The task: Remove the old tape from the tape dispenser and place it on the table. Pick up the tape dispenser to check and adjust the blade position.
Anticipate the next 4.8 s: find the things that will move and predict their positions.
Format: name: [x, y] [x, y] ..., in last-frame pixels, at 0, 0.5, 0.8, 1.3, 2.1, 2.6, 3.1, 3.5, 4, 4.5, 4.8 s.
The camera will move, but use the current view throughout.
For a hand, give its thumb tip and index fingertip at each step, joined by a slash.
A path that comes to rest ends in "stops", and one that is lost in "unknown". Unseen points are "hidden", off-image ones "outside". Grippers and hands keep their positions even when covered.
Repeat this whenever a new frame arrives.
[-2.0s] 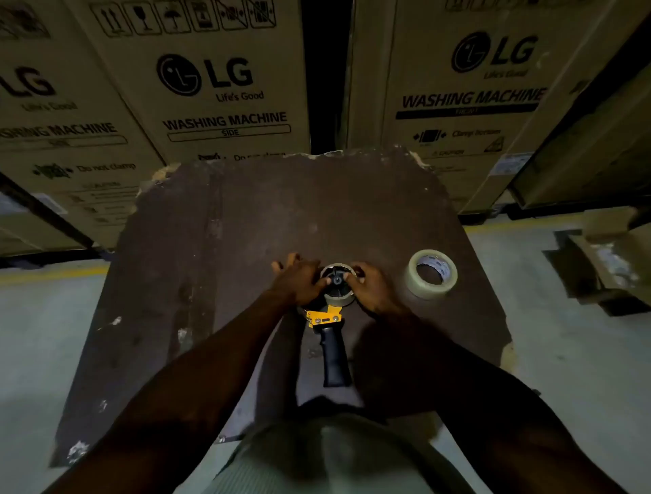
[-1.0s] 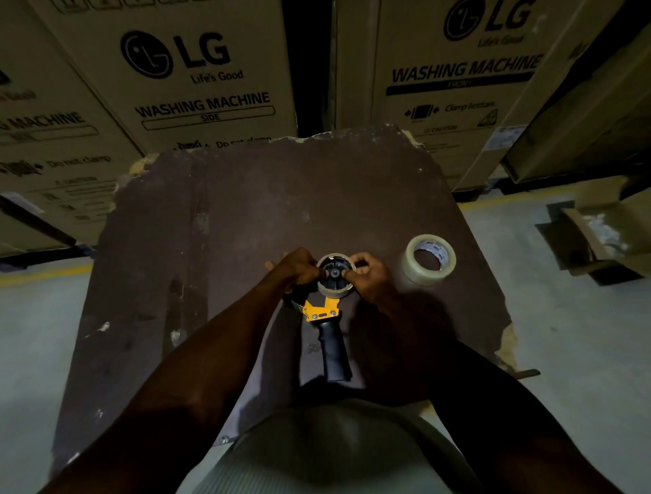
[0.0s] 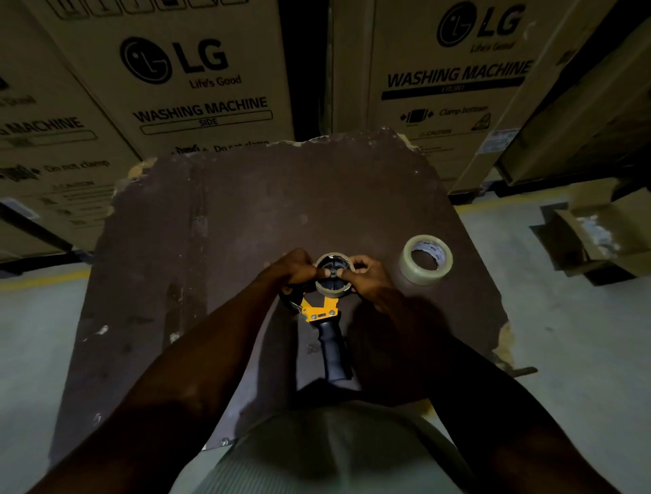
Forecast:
nearly empty cardboard tape roll: [334, 274] [334, 272] [333, 271] [332, 270] [332, 260] [335, 255] [366, 274] [420, 305] [452, 335] stops
left hand: [329, 271]/[316, 280] [330, 272]/[317, 281] [328, 272]/[317, 279] [331, 271]/[318, 275] [333, 254]/[309, 267] [325, 240]/[311, 261] [330, 257]/[333, 275] [325, 283]/[328, 286] [324, 294]/[326, 292] [318, 298]/[319, 293] [308, 312]/[315, 314]
right hand: [337, 273]/[344, 266] [337, 272]/[344, 264] [339, 273]/[344, 264] [335, 271]/[344, 261] [333, 255]/[341, 251] [333, 262]/[350, 223] [350, 296]/[373, 251] [405, 321]/[426, 280] [436, 353]/[468, 317] [412, 331]/[436, 295] [367, 323]/[375, 312]

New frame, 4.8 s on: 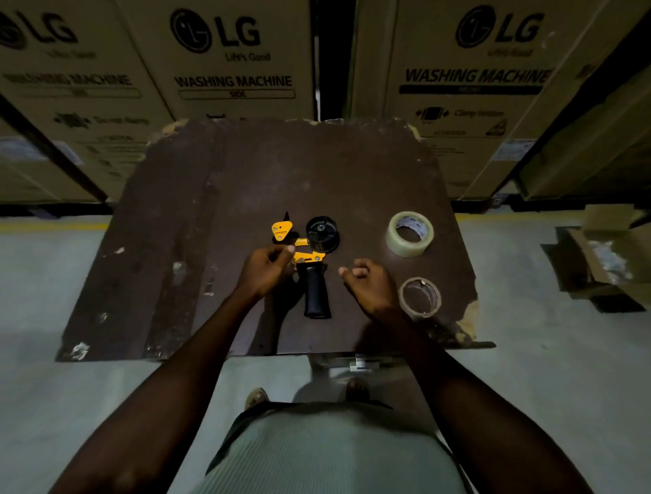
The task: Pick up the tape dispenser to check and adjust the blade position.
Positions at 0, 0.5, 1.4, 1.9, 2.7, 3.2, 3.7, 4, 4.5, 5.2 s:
yellow and black tape dispenser: [309, 257] [308, 256] [309, 195] [300, 118] [299, 66] [299, 64] [298, 56] [305, 44] [304, 55] [301, 94]
left hand: [290, 249]/[296, 253] [266, 258]/[268, 273] [261, 195]/[269, 213] [255, 95]/[269, 121] [253, 41]/[269, 59] [252, 36]/[265, 53] [247, 44]/[263, 55] [260, 53]/[276, 60] [261, 68]/[276, 78] [256, 108]/[266, 116]
right hand: [339, 269]/[351, 266] [295, 277]/[303, 283] [299, 219]/[299, 223] [287, 145]/[286, 152] [284, 97]/[280, 107] [282, 94]/[279, 102] [278, 90]/[276, 97] [286, 81]/[286, 89] [287, 89]/[287, 97] [280, 119]/[282, 130]

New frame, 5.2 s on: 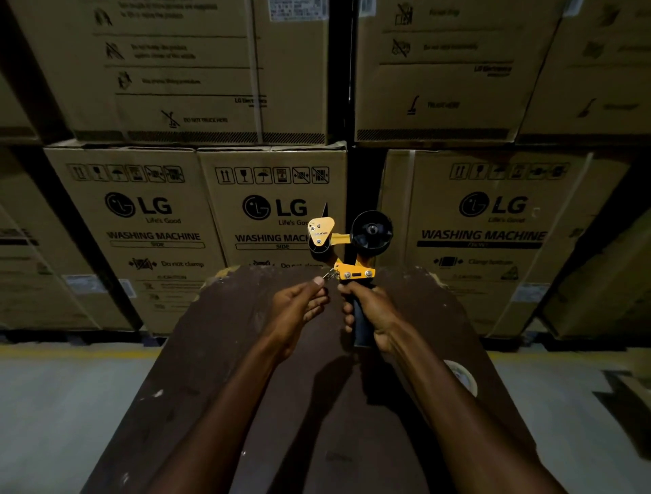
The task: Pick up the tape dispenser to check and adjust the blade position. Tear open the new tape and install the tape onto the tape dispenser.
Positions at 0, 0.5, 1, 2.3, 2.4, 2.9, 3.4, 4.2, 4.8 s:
yellow and black tape dispenser: [355, 271] [345, 329] [338, 384] [342, 395] stops
full roll of clear tape: [460, 379] [460, 379] [460, 379] [456, 378] [457, 378] [457, 376] [433, 358] [379, 324] [366, 317]
left hand: [320, 282]/[326, 286] [300, 315]/[307, 318] [294, 354]/[296, 350] [375, 370]/[376, 366] [382, 368]/[382, 365] [394, 363]/[392, 359] [420, 363]/[421, 358] [368, 317]/[377, 328] [353, 306]/[364, 317]
right hand: [337, 289]/[340, 298] [335, 354]/[336, 359] [333, 411]/[333, 419] [426, 388]/[438, 392] [435, 388]/[442, 387] [447, 396]/[445, 388] [422, 348]/[414, 358] [379, 320]/[371, 324] [370, 321]/[367, 321]

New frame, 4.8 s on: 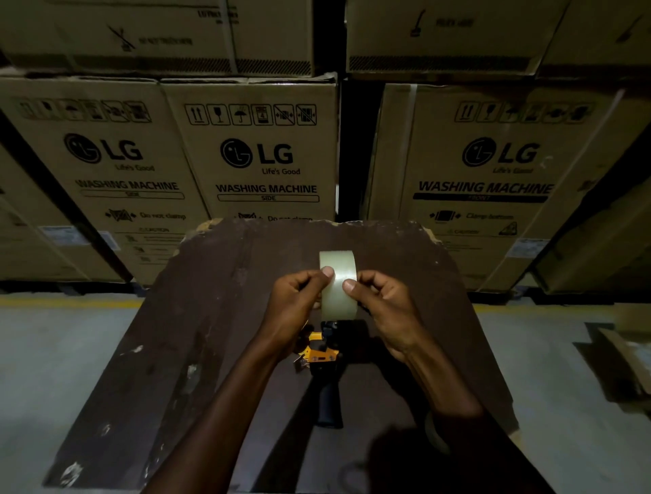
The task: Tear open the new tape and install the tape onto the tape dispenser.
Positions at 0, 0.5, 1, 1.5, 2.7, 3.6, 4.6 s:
full roll of clear tape: [338, 285] [345, 285] [343, 283] [340, 290] [340, 298] [336, 306] [343, 309]
left hand: [328, 270]/[340, 281] [332, 290]/[343, 279] [333, 267]/[347, 274] [339, 274]/[344, 258] [335, 275]/[331, 261] [329, 275]/[324, 270] [321, 277]/[321, 280]
right hand: [347, 285]/[344, 286] [352, 261]/[354, 270] [346, 274]/[358, 247] [352, 268]/[349, 248] [349, 290]/[343, 255] [341, 285]/[336, 263] [340, 292]/[343, 262]

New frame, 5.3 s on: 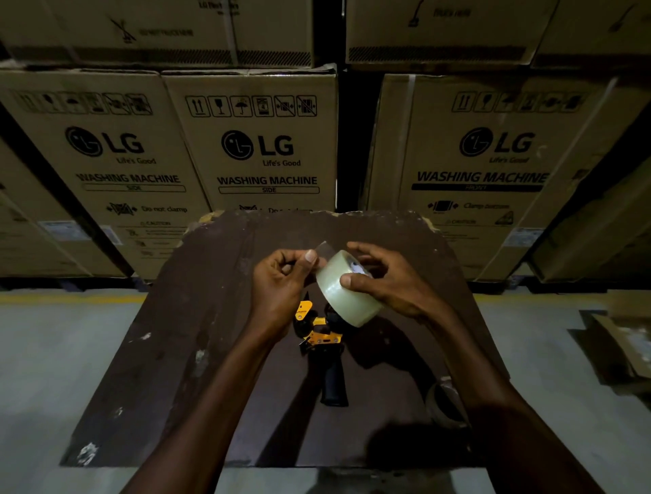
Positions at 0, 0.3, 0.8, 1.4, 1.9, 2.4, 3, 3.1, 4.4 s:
full roll of clear tape: [350, 288] [351, 287] [352, 281] [350, 278] [342, 295] [340, 297] [336, 302] [336, 302] [341, 307]
left hand: [311, 254]/[312, 258] [304, 252]/[306, 257] [296, 263]/[300, 264] [301, 290]/[304, 286] [306, 315]/[310, 319] [303, 323]/[307, 325] [299, 326]/[300, 334] [292, 306]/[293, 316] [323, 296]/[324, 311]
right hand: [340, 277]/[345, 243] [348, 275]/[359, 253] [345, 284]/[357, 244] [344, 299]/[346, 245] [342, 320]/[337, 273] [341, 320]/[337, 274] [334, 325]/[332, 280] [334, 326]/[332, 281] [351, 307]/[349, 310]

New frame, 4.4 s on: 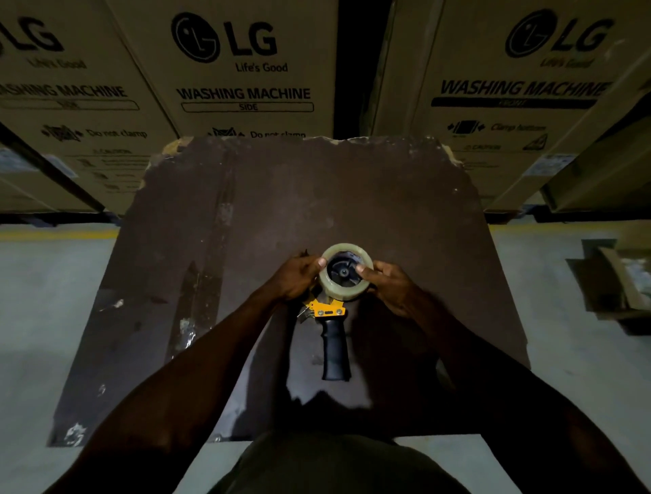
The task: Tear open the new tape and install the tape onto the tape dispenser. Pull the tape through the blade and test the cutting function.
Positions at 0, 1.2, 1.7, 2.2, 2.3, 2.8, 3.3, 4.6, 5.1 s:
yellow and black tape dispenser: [329, 308] [326, 308] [326, 307] [326, 307] [327, 305] [328, 309] [328, 315] [333, 316] [347, 324]
full roll of clear tape: [346, 271] [343, 273] [342, 272] [343, 273] [343, 272] [344, 275] [343, 281] [348, 279] [363, 283]
left hand: [324, 260]/[325, 276] [326, 289]/[322, 292] [319, 292]/[315, 294] [316, 296]/[310, 301] [314, 302]/[305, 308] [264, 295]/[260, 296] [279, 273]/[282, 274] [301, 276]/[302, 288] [314, 271]/[309, 279]
right hand: [358, 270]/[354, 272] [354, 265]/[355, 287] [363, 271]/[357, 286] [314, 330]/[316, 335] [316, 328]/[319, 333] [320, 332]/[321, 336] [320, 337]/[319, 343] [324, 338]/[324, 347] [337, 344]/[337, 355]

